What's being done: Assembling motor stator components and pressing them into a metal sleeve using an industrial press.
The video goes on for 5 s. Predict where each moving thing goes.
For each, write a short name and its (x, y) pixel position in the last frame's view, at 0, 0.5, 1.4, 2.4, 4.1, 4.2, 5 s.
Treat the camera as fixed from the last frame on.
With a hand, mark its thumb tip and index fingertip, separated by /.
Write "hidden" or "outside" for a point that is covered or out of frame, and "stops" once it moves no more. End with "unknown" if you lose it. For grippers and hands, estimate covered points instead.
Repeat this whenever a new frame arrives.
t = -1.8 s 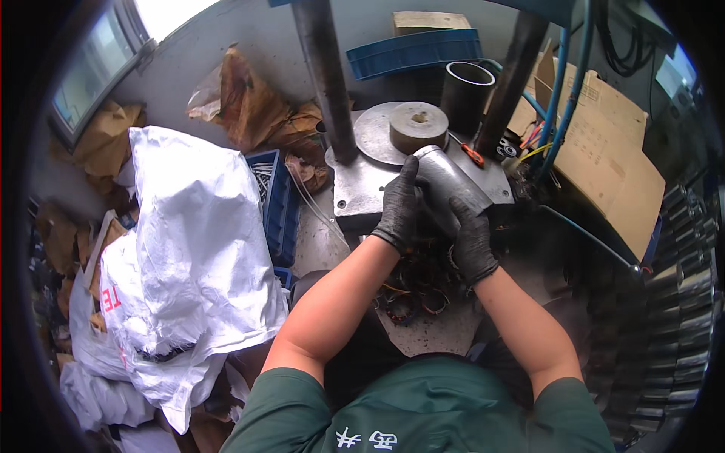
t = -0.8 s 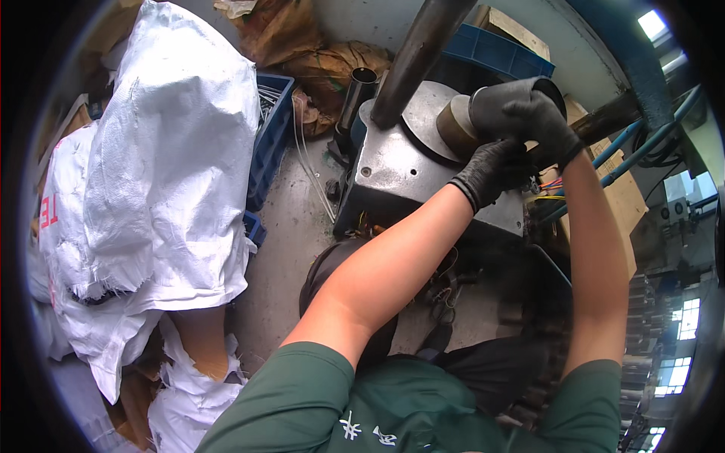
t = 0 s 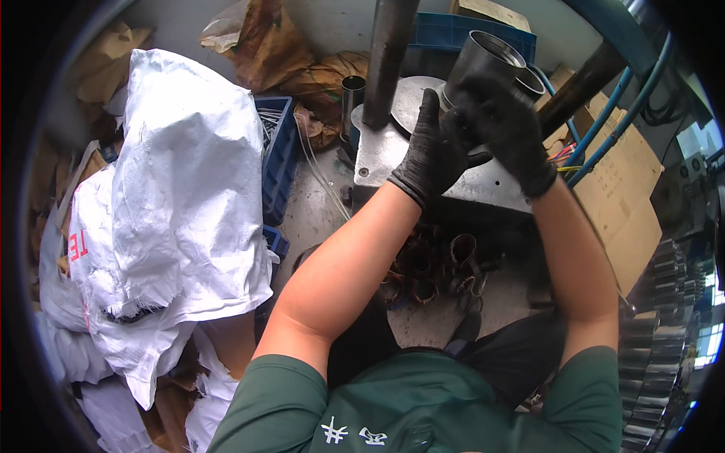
motor stator with colored wires: hidden hidden hidden (548, 234) (526, 205) (528, 207) (550, 227)
left hand: (419, 88)/(478, 101) (494, 156)/(505, 167) (520, 172)/(507, 156) (532, 264)/(533, 213) (515, 232)/(510, 179) (520, 237)/(518, 183) (517, 253)/(536, 234)
right hand: (463, 103)/(463, 84) (493, 230)/(495, 217) (445, 253)/(450, 242) (584, 235)/(570, 221) (541, 227)/(547, 196) (539, 228)/(543, 196) (514, 240)/(522, 209)

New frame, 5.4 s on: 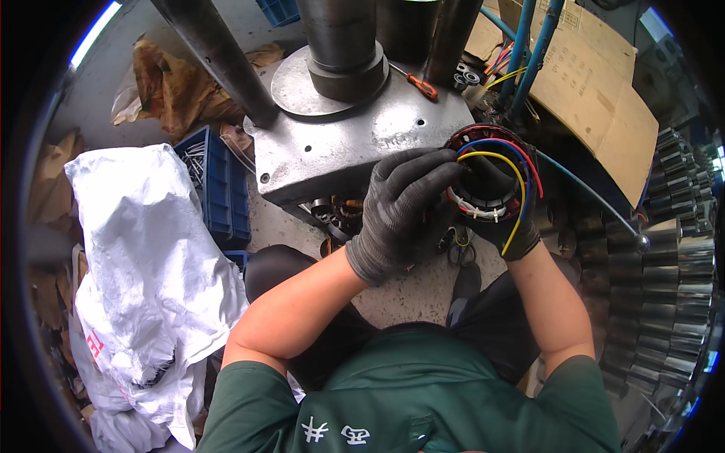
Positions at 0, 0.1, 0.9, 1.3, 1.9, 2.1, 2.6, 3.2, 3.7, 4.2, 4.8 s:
motor stator with colored wires: (489, 173) (485, 175) (475, 165) outside outside outside outside outside outside stops
left hand: (447, 205)/(454, 165) (451, 208)/(462, 165) (445, 207)/(454, 181) outside outside outside outside outside (413, 128)/(412, 44) (438, 237)/(445, 174) (281, 285)/(243, 266)
right hand: (523, 161)/(472, 144) (527, 158)/(475, 143) (494, 167)/(459, 147) (504, 132)/(457, 136) (492, 128)/(464, 134) (488, 127)/(460, 134) (482, 134)/(453, 140) (481, 144)/(451, 145) (463, 181)/(460, 152) (430, 250)/(421, 222) (452, 231)/(438, 218)

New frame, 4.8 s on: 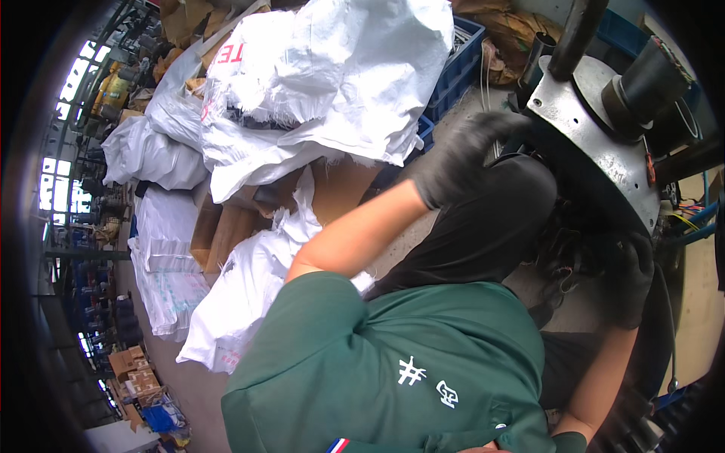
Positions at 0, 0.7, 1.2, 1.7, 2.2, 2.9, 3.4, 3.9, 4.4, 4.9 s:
white woven sack with red lettering: (249, 289) (265, 290) (265, 294) (265, 289) (269, 284) (254, 280) stops
steel sleeve: hidden hidden hidden hidden (346, 269) (449, 159) (460, 160) (455, 148) (456, 160) (439, 158)
crumpled gray wrapping paper: hidden hidden hidden hidden hidden (446, 149) (455, 157) (456, 138) (453, 150) (434, 141)
left hand: (511, 165)/(520, 125) (343, 280)/(338, 275) (318, 282)/(315, 287) (328, 241)/(323, 236) (351, 277)/(347, 264) (435, 165)/(428, 132) (444, 194)/(435, 157) (443, 174)/(432, 127) (451, 170)/(452, 162) (456, 162)/(444, 136)
right hand: (610, 259)/(614, 241) (598, 269)/(597, 255) (598, 271)/(599, 255) (598, 276)/(598, 264) (599, 264)/(598, 250) (474, 134)/(481, 122) (483, 132)/(489, 121) (447, 144)/(441, 121) (463, 154)/(467, 143) (432, 157)/(434, 126)

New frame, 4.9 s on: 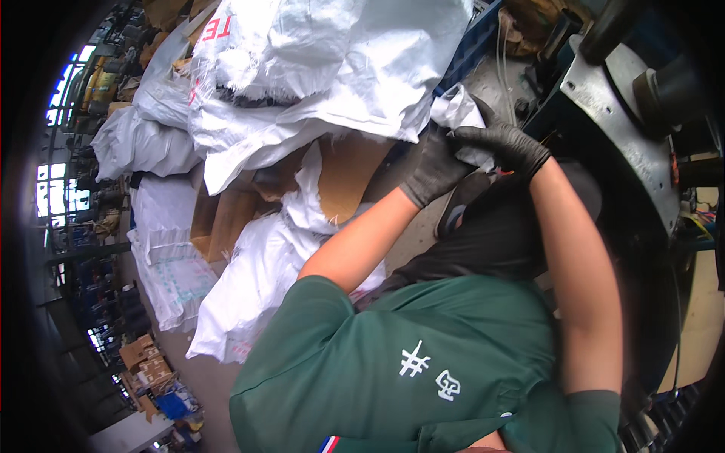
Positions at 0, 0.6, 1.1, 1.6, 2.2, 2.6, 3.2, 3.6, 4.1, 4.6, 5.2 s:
white woven sack with red lettering: (261, 277) (272, 277) (276, 265) (272, 269) (262, 275) (262, 275) (262, 275) (262, 275) (262, 275) (262, 275) (277, 269)
steel sleeve: hidden hidden hidden hidden (438, 119) (461, 131) (434, 143) (433, 192) (446, 155) (447, 164) (440, 169)
crumpled gray wrapping paper: (460, 119) (480, 95) (499, 112) (483, 106) (467, 122) (489, 112) (459, 126) (457, 144) (469, 135) (487, 109) (498, 98)
left hand: (484, 145)/(470, 113) (325, 248)/(315, 247) (333, 233)/(330, 219) (359, 263)/(357, 254) (434, 134)/(429, 112) (462, 160)/(462, 129) (434, 150)/(419, 126) (421, 191)/(419, 181) (451, 165)/(456, 139) (468, 180)/(445, 142) (329, 228)/(335, 228)
right hand: (460, 138)/(458, 101) (494, 86)/(488, 86) (495, 109)/(503, 95) (481, 106)/(481, 108) (473, 121)/(467, 115) (495, 105)/(492, 98) (456, 168)/(450, 152) (462, 140)/(468, 125) (477, 129)/(466, 113) (496, 93)/(494, 88) (502, 94)/(503, 76)

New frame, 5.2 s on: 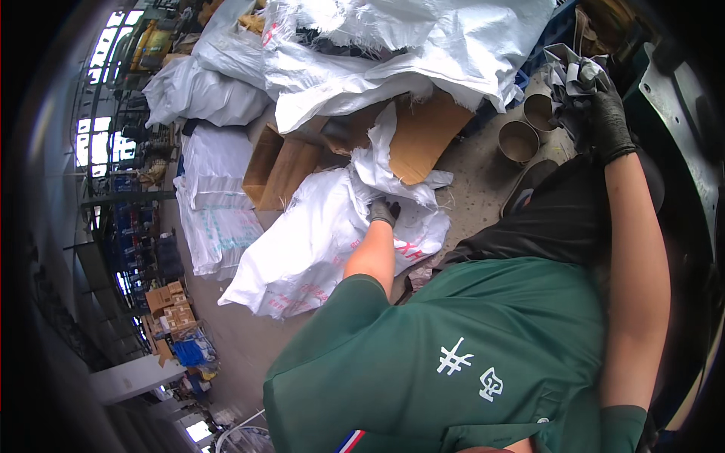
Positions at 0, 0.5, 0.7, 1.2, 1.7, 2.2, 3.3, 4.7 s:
white woven sack with red lettering: (323, 232) (321, 230) (318, 231) (336, 233) (339, 218) stops
steel sleeve: hidden hidden hidden (339, 177) (477, 94) (524, 112) (475, 175) hidden
crumpled gray wrapping paper: (572, 82) (568, 78) (555, 76) (549, 88) (544, 107) (561, 100) (528, 92) (564, 90)
left hand: (381, 197)/(387, 197) (289, 214)/(286, 202) (301, 219)/(291, 215) (322, 171)/(313, 160) (465, 93)/(471, 72) (542, 151)/(537, 123) (459, 187)/(457, 175) (449, 228)/(446, 224)
right hand: (576, 78)/(577, 61) (570, 73)/(569, 59) (555, 71)/(555, 53) (557, 75)/(552, 60) (533, 96)/(530, 76) (570, 80)/(567, 70) (536, 86)/(539, 72) (580, 72)/(576, 60)

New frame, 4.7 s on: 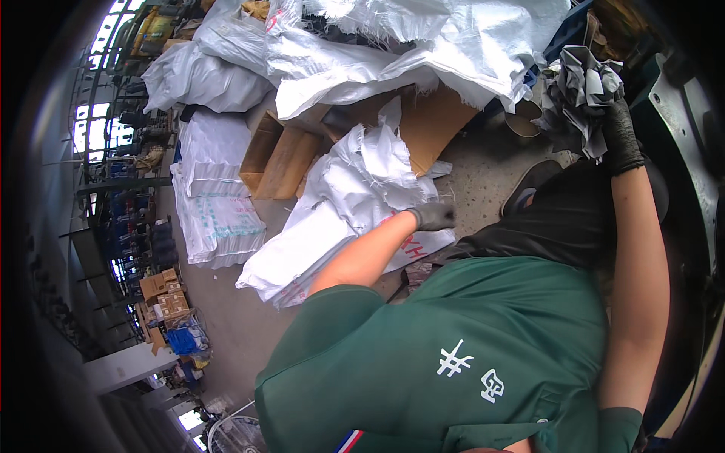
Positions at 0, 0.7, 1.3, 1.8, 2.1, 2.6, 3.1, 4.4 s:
white woven sack with red lettering: (340, 215) (358, 221) (366, 207) (362, 220) (421, 212) stops
steel sleeve: hidden hidden hidden hidden (453, 187) (535, 93) (550, 95) (504, 155)
crumpled gray wrapping paper: (578, 96) (564, 93) (568, 102) (556, 93) (570, 96) (596, 99) (594, 90) (569, 101)
left hand: (452, 224)/(449, 220) (357, 209)/(359, 201) (417, 202)/(422, 208) (392, 194)/(393, 187) (436, 159)/(444, 153) (503, 61)/(507, 62) (540, 106)/(549, 96) (518, 148)/(512, 142)
right hand: (595, 80)/(591, 68) (572, 88)/(571, 66) (575, 103)/(574, 85) (565, 87)/(562, 65) (581, 91)/(578, 75) (605, 89)/(600, 75) (609, 83)/(606, 72) (588, 80)/(585, 80)

